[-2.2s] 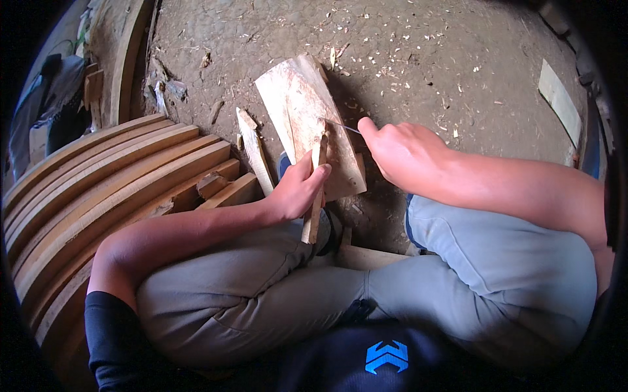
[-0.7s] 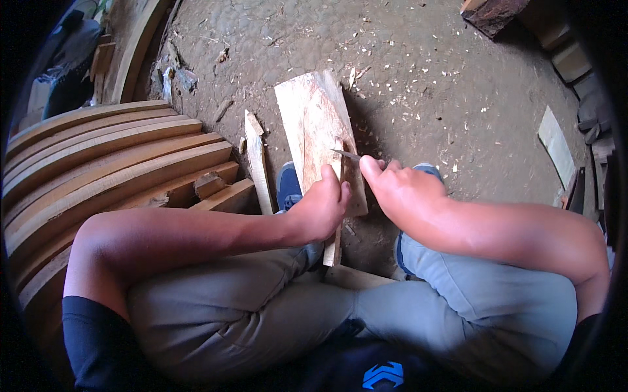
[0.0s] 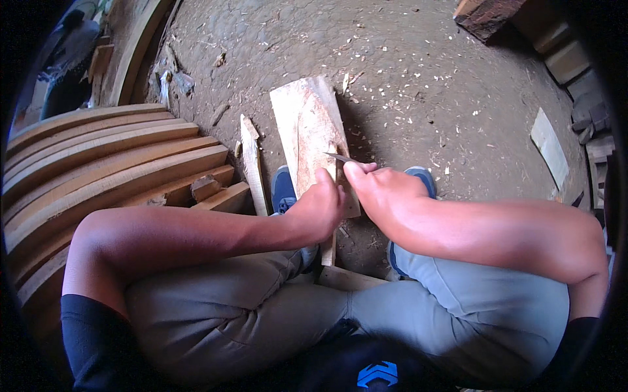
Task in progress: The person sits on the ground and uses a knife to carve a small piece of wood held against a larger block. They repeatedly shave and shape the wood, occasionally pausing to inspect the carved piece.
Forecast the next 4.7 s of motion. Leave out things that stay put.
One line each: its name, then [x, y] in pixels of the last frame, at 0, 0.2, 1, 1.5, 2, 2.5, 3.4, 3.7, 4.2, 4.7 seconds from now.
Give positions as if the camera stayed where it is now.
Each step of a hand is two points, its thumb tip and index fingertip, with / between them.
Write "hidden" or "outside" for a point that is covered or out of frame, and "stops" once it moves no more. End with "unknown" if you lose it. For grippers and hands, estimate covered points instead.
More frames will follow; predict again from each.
curved knife with wooden handle: [348, 160] [343, 156] [356, 163] [354, 165] [355, 158] [357, 149] [358, 153] [347, 152] [360, 162] [366, 169]
small carved wooden stick: [331, 206] [328, 205] [311, 202] [310, 203] [305, 200] stops
left hand: [340, 190]/[325, 186] [337, 188]/[322, 184] [329, 189]/[314, 188] [328, 191]/[314, 190] [322, 190]/[309, 182] [326, 190]/[313, 186] [322, 189]/[308, 182] [321, 188]/[311, 178] [327, 187]/[312, 183] [330, 189]/[317, 191]
right hand: [373, 188]/[366, 174] [367, 184]/[359, 171] [382, 167]/[374, 161] [376, 169]/[373, 169] [379, 160]/[373, 159] [372, 149]/[372, 149] [376, 152]/[372, 152] [365, 151]/[363, 152] [369, 162]/[369, 169] [375, 167]/[377, 180]

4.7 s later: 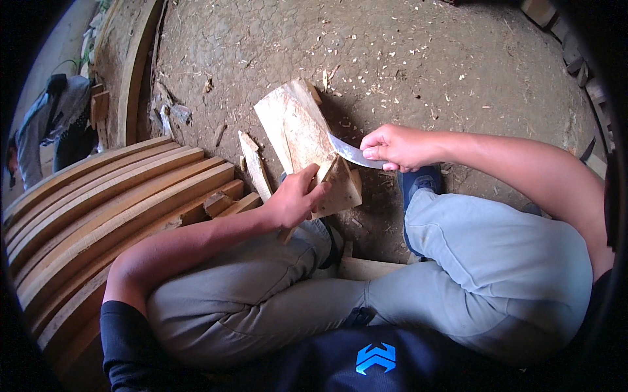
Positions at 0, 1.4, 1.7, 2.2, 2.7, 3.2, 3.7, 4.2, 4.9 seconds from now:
curved knife with wooden handle: [358, 157] [361, 111] [359, 111] [359, 112] [349, 142] [343, 168] [345, 168] [341, 168] [339, 165]
small carved wooden stick: [308, 196] [319, 173] [316, 176] [316, 182] [302, 206] [314, 212] [320, 209] [324, 213] [318, 214]
left hand: [328, 183]/[317, 187] [331, 172]/[322, 182] [329, 175]/[321, 185] [323, 166]/[328, 185] [311, 171]/[315, 189] [319, 176]/[322, 192] [325, 171]/[328, 189] stops
right hand: [367, 154]/[371, 166] [353, 131]/[354, 123] [342, 139]/[345, 127] [344, 144]/[342, 126] [367, 148]/[369, 139] [376, 174]/[365, 164] [375, 186]/[374, 180] [370, 194]/[368, 177] [376, 185]/[368, 176]

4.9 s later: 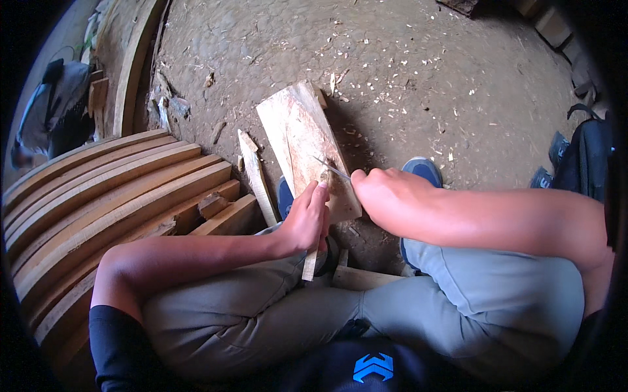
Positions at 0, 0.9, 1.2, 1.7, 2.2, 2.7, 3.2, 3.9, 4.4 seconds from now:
curved knife with wooden handle: [342, 175] [346, 158] [348, 158] [353, 151] [349, 164] [347, 163] [338, 160] [372, 89] [371, 83]
small carved wooden stick: [317, 223] [310, 212] [306, 212] [303, 208] [309, 209] [318, 213] [319, 212] [316, 189] [315, 162]
left hand: [324, 182]/[328, 201] [318, 172]/[325, 193] [317, 167]/[324, 189] [307, 163]/[317, 185] [315, 165]/[324, 188] [323, 167]/[330, 189] [323, 167]/[330, 190] [328, 151]/[332, 169] [322, 131]/[329, 145]
right hand: [378, 198]/[371, 188] [371, 162]/[372, 163] [355, 156]/[366, 172] [373, 154]/[378, 154] [386, 172]/[383, 172] [375, 185]/[370, 163] [371, 178]/[369, 159] [339, 114]/[353, 109] [341, 109]/[342, 85]

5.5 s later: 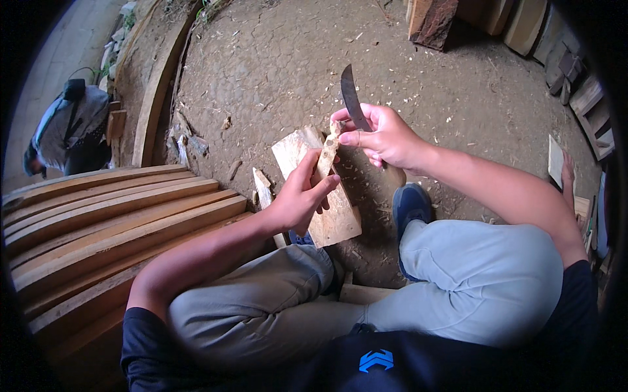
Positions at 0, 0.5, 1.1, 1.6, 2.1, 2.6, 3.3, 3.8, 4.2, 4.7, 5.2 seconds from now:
curved knife with wooden handle: [360, 120] [366, 111] [373, 144] [367, 133] [349, 98] [356, 92] [354, 95] [358, 125] [359, 192] [344, 200] [343, 200]
small carved wooden stick: [321, 174] [326, 174] [296, 147] [294, 155] [308, 159] [309, 156] [302, 170] [300, 201] [314, 239] [317, 241] [326, 242]
left hand: [339, 176]/[332, 162] [342, 171]/[335, 159] [309, 135]/[303, 133] [303, 144]/[304, 142] [322, 154]/[316, 148] [324, 153]/[317, 146] [319, 150]/[328, 148] [302, 170]/[309, 185] [324, 209]/[323, 227] [324, 210]/[321, 227] [327, 208]/[326, 225]
right hand: [342, 137]/[337, 122] [345, 129]/[344, 113] [358, 166]/[363, 150] [351, 152]/[354, 140] [325, 110]/[327, 104] [333, 107]/[334, 98] [330, 109]/[334, 97] [339, 141]/[344, 127] [383, 197]/[384, 192] [374, 206]/[372, 201] [377, 214]/[369, 197]

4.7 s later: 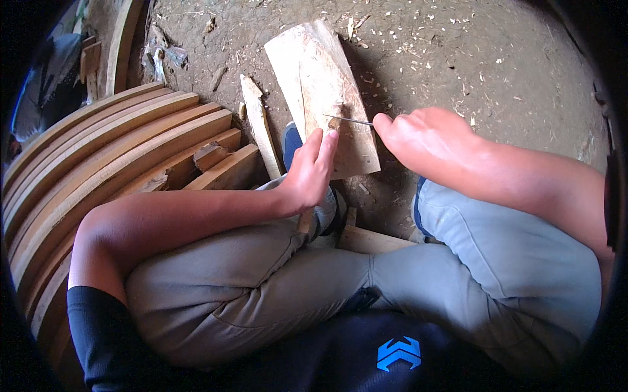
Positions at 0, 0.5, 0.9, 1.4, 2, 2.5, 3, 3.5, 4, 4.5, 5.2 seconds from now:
curved knife with wooden handle: [363, 122] [360, 121] [356, 121] [357, 115] [366, 118] [358, 117] [351, 113] [358, 113] [362, 118] [361, 118] [359, 114]
small carved wooden stick: [320, 171] [331, 175] [336, 175] [338, 174] [326, 172] [318, 171] [320, 174] stops
left hand: [333, 132]/[326, 154] [337, 130]/[333, 151] [343, 129]/[336, 149] [342, 126]/[343, 150] [336, 126]/[341, 152] [329, 126]/[336, 153] [329, 124]/[337, 150] [332, 126]/[339, 152] stops
right hand: [404, 138]/[402, 130] [403, 148]/[396, 123] [410, 172]/[389, 135] [395, 131]/[393, 117] [406, 132]/[404, 126] [398, 134]/[393, 120] [391, 135]/[383, 116] [398, 124]/[395, 116] [398, 129]/[397, 126] [402, 143]/[397, 124] [396, 127]/[397, 122]

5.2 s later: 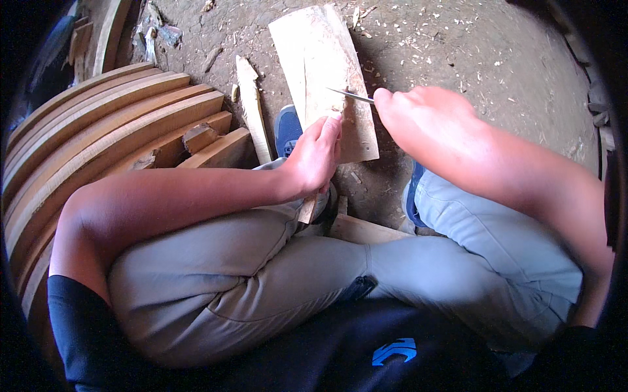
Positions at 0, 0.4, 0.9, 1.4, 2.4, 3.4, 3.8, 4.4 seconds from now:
curved knife with wooden handle: [364, 99] [369, 106] [370, 112] [366, 98] [367, 98] [297, 74] [274, 68] hidden
small carved wooden stick: [322, 159] [325, 158] [327, 162] [331, 157] [314, 159] [316, 125] [332, 163] [324, 82]
left hand: [340, 112]/[341, 139] [343, 111]/[343, 139] [341, 115]/[341, 139] [340, 116]/[342, 143] [332, 112]/[335, 142] [317, 115]/[325, 127] [337, 174]/[331, 162] [343, 83]/[332, 64]
right hand: [401, 114]/[401, 111] [403, 123]/[405, 119] [407, 137]/[405, 122] [401, 121]/[400, 111] [402, 96]/[394, 94] [369, 65]/[367, 60] [308, 77]/[294, 66] [326, 41]/[314, 32]

